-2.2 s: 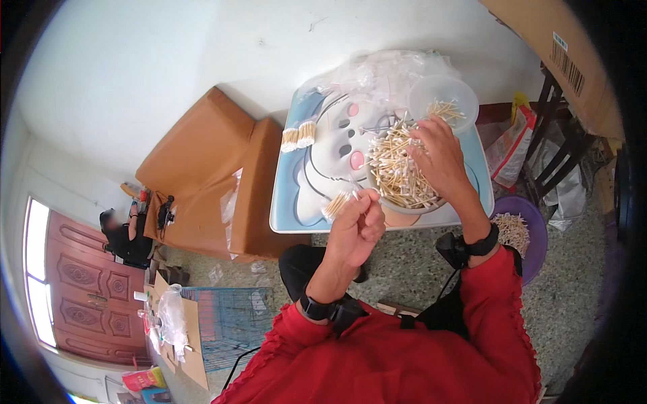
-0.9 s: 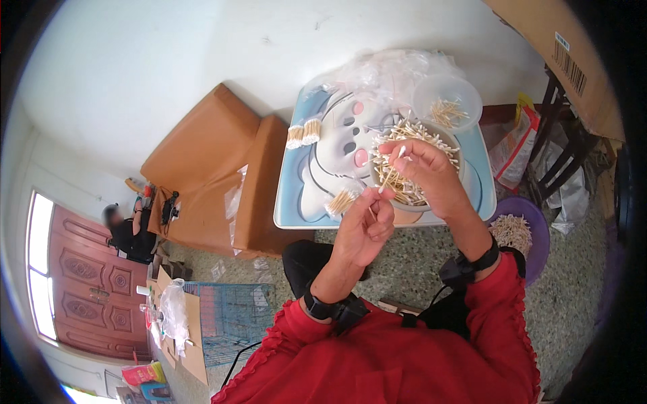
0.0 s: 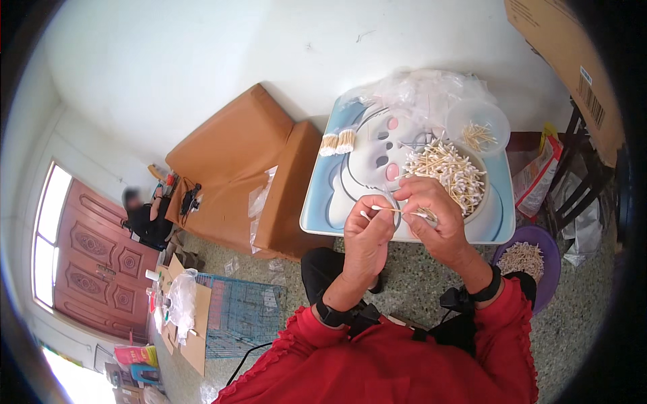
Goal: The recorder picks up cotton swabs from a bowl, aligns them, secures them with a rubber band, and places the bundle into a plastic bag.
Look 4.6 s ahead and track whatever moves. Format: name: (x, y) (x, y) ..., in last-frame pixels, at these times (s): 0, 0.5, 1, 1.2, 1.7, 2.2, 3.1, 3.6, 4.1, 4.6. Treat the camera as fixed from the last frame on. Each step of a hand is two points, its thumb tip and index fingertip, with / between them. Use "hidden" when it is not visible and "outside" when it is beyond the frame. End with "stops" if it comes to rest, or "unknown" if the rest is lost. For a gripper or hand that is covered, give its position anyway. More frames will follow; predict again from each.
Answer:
small bunch of cotton swabs: (366, 216) (371, 216) (370, 215) (380, 214) (392, 219) (390, 217) (386, 215) (392, 217) (393, 218) (398, 225)
wooden cotton swab: hidden hidden hidden hidden hidden hidden hidden hidden (459, 177) (430, 200)
left hand: (387, 209)/(385, 206) (389, 210)/(388, 207) (386, 211)/(387, 207) (396, 210)/(395, 211) (405, 212)/(414, 217) (404, 218)/(414, 213) (398, 212)/(406, 211) (403, 214)/(413, 214) (405, 216)/(414, 216) (413, 221)/(422, 221)
right hand: (408, 215)/(410, 209) (411, 214)/(414, 207) (408, 217)/(409, 210) (414, 210)/(414, 201) (413, 205)/(406, 196) (400, 221)/(391, 206) (443, 189)/(443, 173) (444, 192)/(443, 185) (448, 181)/(453, 176) (448, 192)/(451, 189)

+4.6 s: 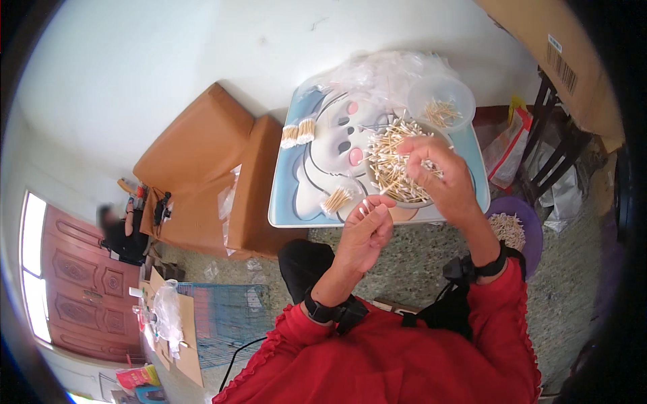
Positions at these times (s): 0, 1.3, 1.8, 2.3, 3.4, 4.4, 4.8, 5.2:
small bunch of cotton swabs: (365, 209) (293, 273) (293, 275) (302, 278) (334, 273) (292, 248) (292, 246) (307, 248)
wooden cotton swab: (395, 181) (313, 283) (317, 285) (325, 283) (343, 270) hidden hidden hidden
left hand: (380, 204)/(389, 203) (307, 283)/(302, 279) (306, 284)/(307, 278) (316, 287)/(314, 284) (336, 277)/(355, 284) (300, 248)/(305, 247) (300, 246)/(306, 246) (319, 250)/(322, 245)
right hand: (413, 170)/(416, 167) (313, 285)/(317, 277) (320, 289)/(327, 282) (332, 289)/(341, 280) (345, 269)/(348, 255) (395, 185)/(396, 176) (411, 172)/(411, 167) (395, 214)/(396, 212)

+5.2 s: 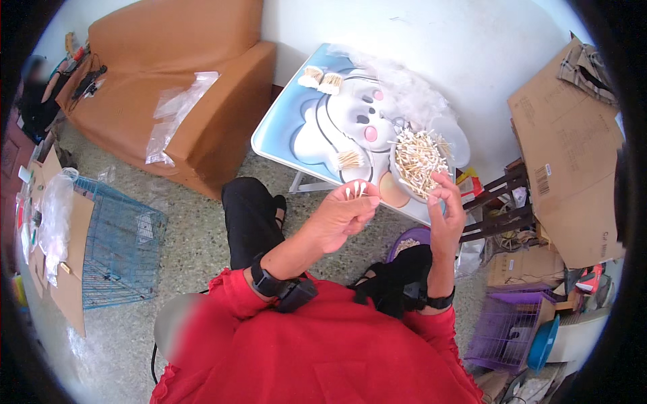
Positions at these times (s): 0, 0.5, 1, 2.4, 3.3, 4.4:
small bunch of cotton swabs: (356, 192) (365, 204) (367, 208) (374, 213) (386, 219) (318, 221)
wooden cotton swab: (431, 197) (401, 214) (399, 216) (407, 224) (416, 227) hidden
left hand: (376, 199)/(376, 196) (389, 209)/(384, 206) (393, 212)/(389, 210) (398, 221)/(395, 217) (402, 227)/(400, 230) (326, 208)/(333, 219)
right hand: (432, 198)/(432, 197) (410, 220)/(413, 217) (409, 225)/(413, 222) (414, 228)/(418, 226) (419, 230)/(425, 218) (393, 223)/(395, 216)

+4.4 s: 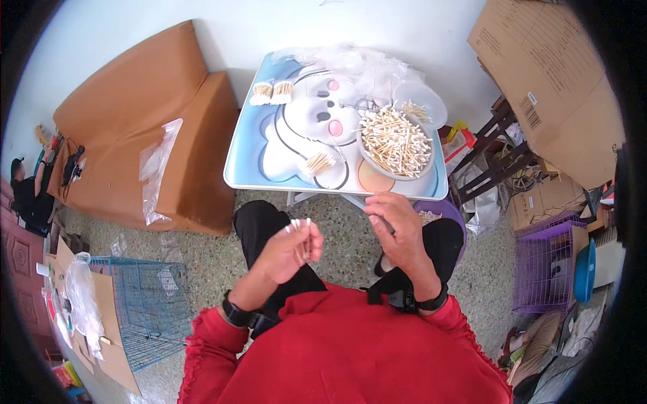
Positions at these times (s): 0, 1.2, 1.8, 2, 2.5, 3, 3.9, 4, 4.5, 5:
small bunch of cotton swabs: (301, 237) (327, 207) (373, 195) (363, 197) (358, 210) (352, 214) (343, 214) (344, 214) (351, 209) (348, 205)
wooden cotton swab: hidden hidden (410, 182) (402, 192) (396, 209) (388, 211) (375, 211) (376, 212) (381, 206) (380, 203)
left hand: (305, 222)/(315, 231) (341, 207)/(345, 212) (386, 192)/(400, 204) (381, 192)/(387, 203) (381, 214)/(377, 212) (375, 214)/(370, 212) (366, 212)/(360, 208) (367, 213)/(361, 210) (362, 209)/(368, 210) (357, 205)/(373, 206)
right hand: (375, 218)/(374, 210) (401, 113)/(395, 112) (437, 165)/(415, 159) (430, 180)/(408, 175) (408, 204)/(402, 193) (396, 210)/(395, 204) (383, 213)/(384, 210) (384, 213)/(385, 210) (389, 208)/(389, 206) (392, 205)/(392, 203)

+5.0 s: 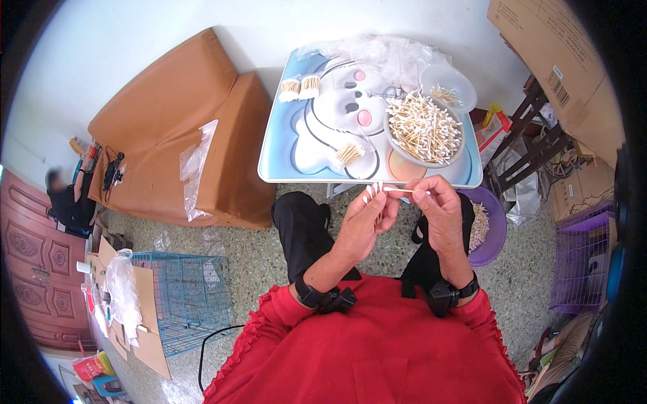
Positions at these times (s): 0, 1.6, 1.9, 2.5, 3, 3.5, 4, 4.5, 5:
small bunch of cotton swabs: (373, 194) (365, 192) (367, 204) (321, 210) (322, 222) (329, 225) (334, 225) (333, 224) (329, 218)
wooden cotton swab: (405, 191) (389, 201) hidden hidden hidden hidden hidden hidden hidden
left hand: (381, 193)/(398, 194) (375, 187)/(388, 196) (362, 184)/(374, 195) (334, 209)/(332, 215) (331, 217)/(334, 220) (336, 222)/(339, 223) (340, 222)/(341, 223) (338, 221)/(340, 221) (338, 215)/(343, 220)
right hand: (417, 192)/(417, 190) (397, 205)/(397, 204) (398, 203)/(398, 202) (394, 201)/(394, 199) (444, 84)/(440, 78) (429, 88)/(430, 90) (428, 95)/(423, 89) (427, 92)/(425, 89) (459, 99)/(459, 99)

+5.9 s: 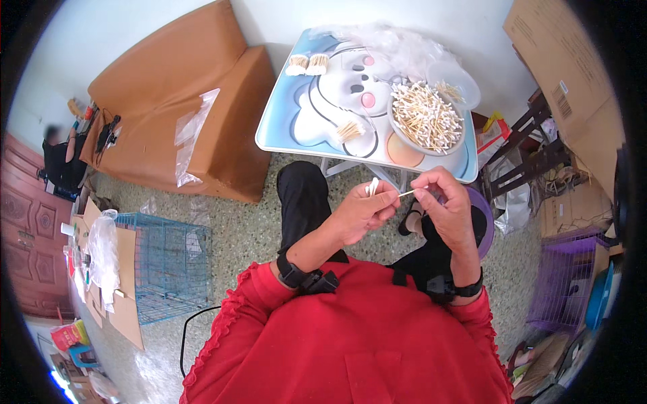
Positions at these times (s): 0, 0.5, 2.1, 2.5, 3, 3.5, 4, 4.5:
small bunch of cotton swabs: (372, 188) (368, 191) (359, 193) (361, 192) (364, 192) (372, 200) (376, 209) (378, 210)
wooden cotton swab: (407, 193) (402, 195) (394, 192) (396, 191) (399, 191) (400, 197) (401, 202) (400, 209)
left hand: (393, 192)/(396, 204) (394, 195)/(391, 192) (387, 196)/(382, 186) (388, 195)/(385, 188) (390, 196)/(387, 190) (393, 208)/(397, 211) (394, 221)/(404, 217) (394, 223)/(410, 214)
right hand: (416, 193)/(420, 187) (406, 203)/(409, 195) (401, 196)/(404, 192) (405, 194)/(408, 190) (407, 192)/(409, 188) (410, 193)/(406, 192) (416, 189)/(404, 191) (415, 190)/(404, 196)

